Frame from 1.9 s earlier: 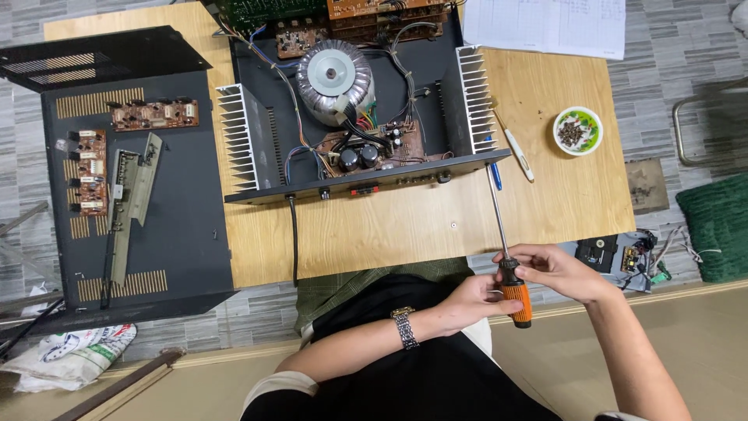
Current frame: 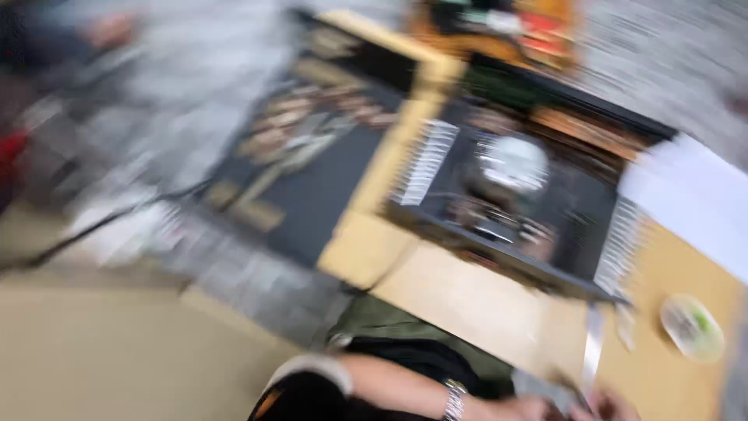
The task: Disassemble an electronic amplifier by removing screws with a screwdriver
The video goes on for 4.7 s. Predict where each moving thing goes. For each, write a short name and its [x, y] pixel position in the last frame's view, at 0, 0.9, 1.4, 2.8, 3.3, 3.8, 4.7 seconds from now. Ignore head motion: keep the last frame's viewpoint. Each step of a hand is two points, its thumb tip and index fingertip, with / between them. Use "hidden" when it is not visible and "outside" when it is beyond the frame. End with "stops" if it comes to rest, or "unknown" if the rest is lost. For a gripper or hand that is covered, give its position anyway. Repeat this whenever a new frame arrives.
screwdriver with orange and black handle: [587, 392] outside outside outside outside [556, 419] [555, 394]
left hand: outside outside outside outside outside outside [564, 413]/[565, 409]
right hand: [569, 412]/[590, 415] [617, 395]/[595, 402] [601, 388]/[613, 414] [625, 323]/[619, 320] [636, 353]/[634, 345] [703, 376]/[707, 368] [683, 326]/[687, 324]

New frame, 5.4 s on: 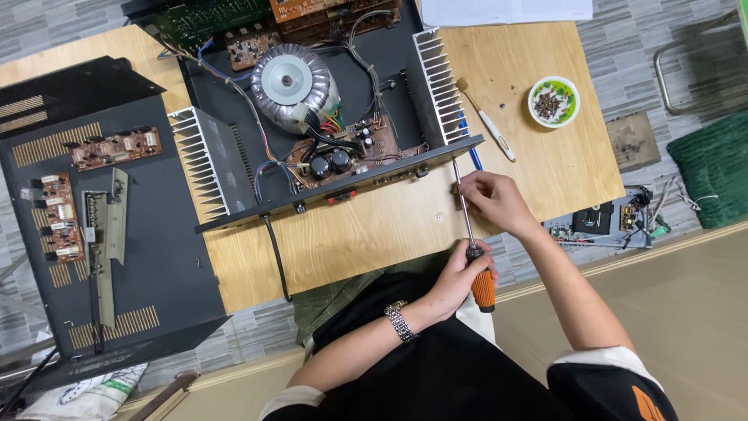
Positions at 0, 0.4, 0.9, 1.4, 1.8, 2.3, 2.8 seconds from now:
left hand: [489, 257]/[489, 250] [492, 253]/[493, 246] [500, 243]/[496, 245] [511, 292]/[494, 273] [508, 286]/[502, 268] [497, 277]/[497, 264] [492, 273]/[494, 259]
right hand: [465, 188]/[458, 189] [464, 187]/[459, 189] [462, 190]/[444, 197] [456, 198]/[457, 202] [465, 173]/[450, 180] [455, 165]/[450, 170] [456, 164]/[451, 168]

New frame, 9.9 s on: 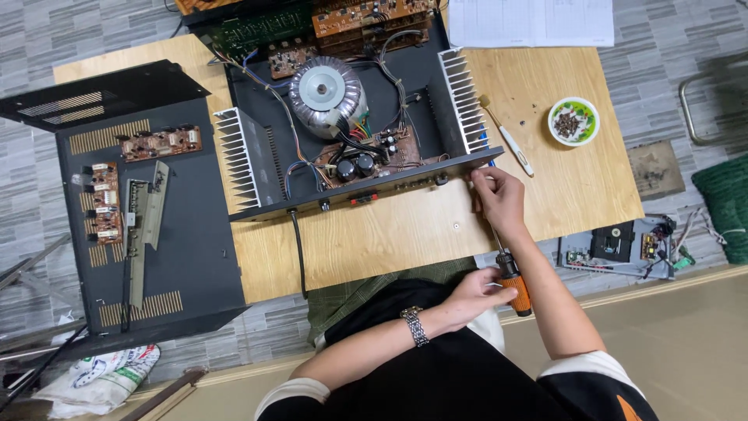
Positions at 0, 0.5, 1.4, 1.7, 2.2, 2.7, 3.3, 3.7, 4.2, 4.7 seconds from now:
left hand: [522, 291]/[517, 278] [519, 291]/[518, 276] [512, 292]/[519, 281] [520, 292]/[510, 279] [514, 295]/[514, 278] [514, 295]/[508, 271] [514, 289]/[508, 270] [515, 289]/[506, 270] [513, 289]/[510, 272] [515, 287]/[503, 273]

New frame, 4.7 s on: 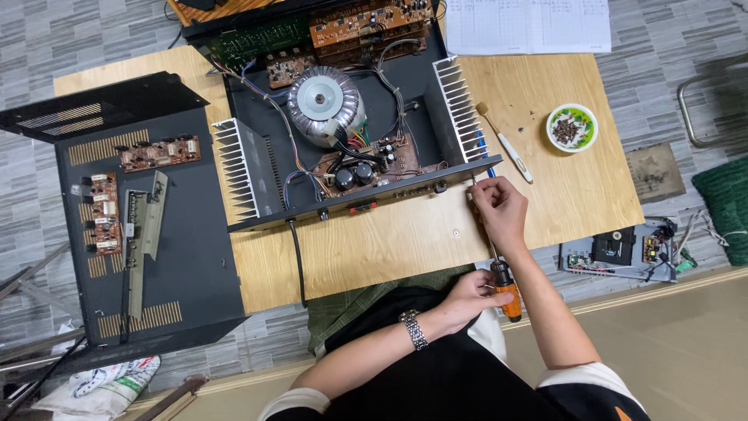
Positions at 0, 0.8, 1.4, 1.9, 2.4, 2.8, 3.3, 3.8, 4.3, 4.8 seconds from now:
left hand: [516, 296]/[504, 281] [508, 297]/[513, 282] [510, 295]/[508, 276] [507, 292]/[507, 278] [509, 293]/[512, 281] [518, 302]/[507, 288] [514, 304]/[519, 287] [514, 303]/[516, 284] [512, 301]/[518, 286] [524, 287]/[517, 293]
right hand: [475, 187]/[477, 187] [476, 187]/[477, 186] [473, 186]/[478, 185] [480, 187]/[473, 187] [482, 221]/[471, 225] [478, 220]/[472, 222] [503, 181]/[498, 173] [439, 115]/[442, 48] [452, 109]/[450, 56] [446, 109]/[445, 56]

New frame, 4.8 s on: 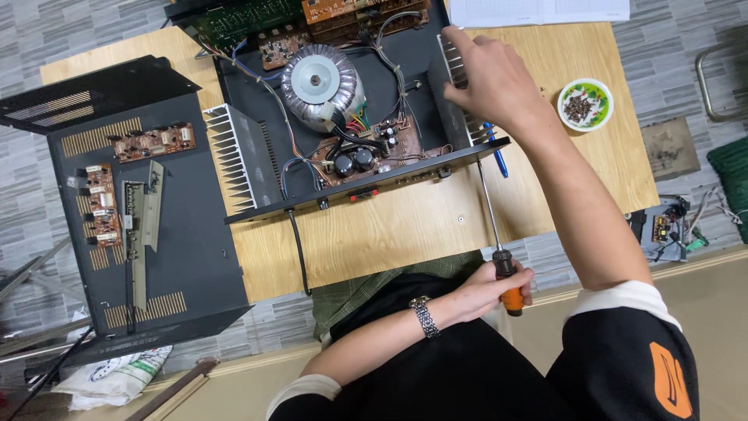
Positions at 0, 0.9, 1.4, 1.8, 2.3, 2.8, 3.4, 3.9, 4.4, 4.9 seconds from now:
screwdriver with orange and black handle: [501, 254] [501, 279] [496, 273] [498, 268] [499, 257] [500, 256] [498, 255] [498, 257] [498, 257] [504, 259]
left hand: [531, 273]/[523, 280] [523, 310]/[517, 311] [520, 297]/[517, 302] [518, 290]/[509, 295] [518, 293]/[504, 275] [520, 291]/[509, 275] [518, 290]/[509, 275] [516, 292]/[509, 277] [517, 283]/[508, 266] [511, 275]/[514, 267]
right hand: [449, 88]/[448, 28] [528, 149]/[516, 155] [498, 202]/[487, 208] [489, 203]/[486, 214] [484, 191]/[476, 198] [479, 192]/[473, 200] [479, 191]/[474, 200] [479, 193]/[474, 200] [481, 184]/[472, 187] [477, 169]/[470, 181]

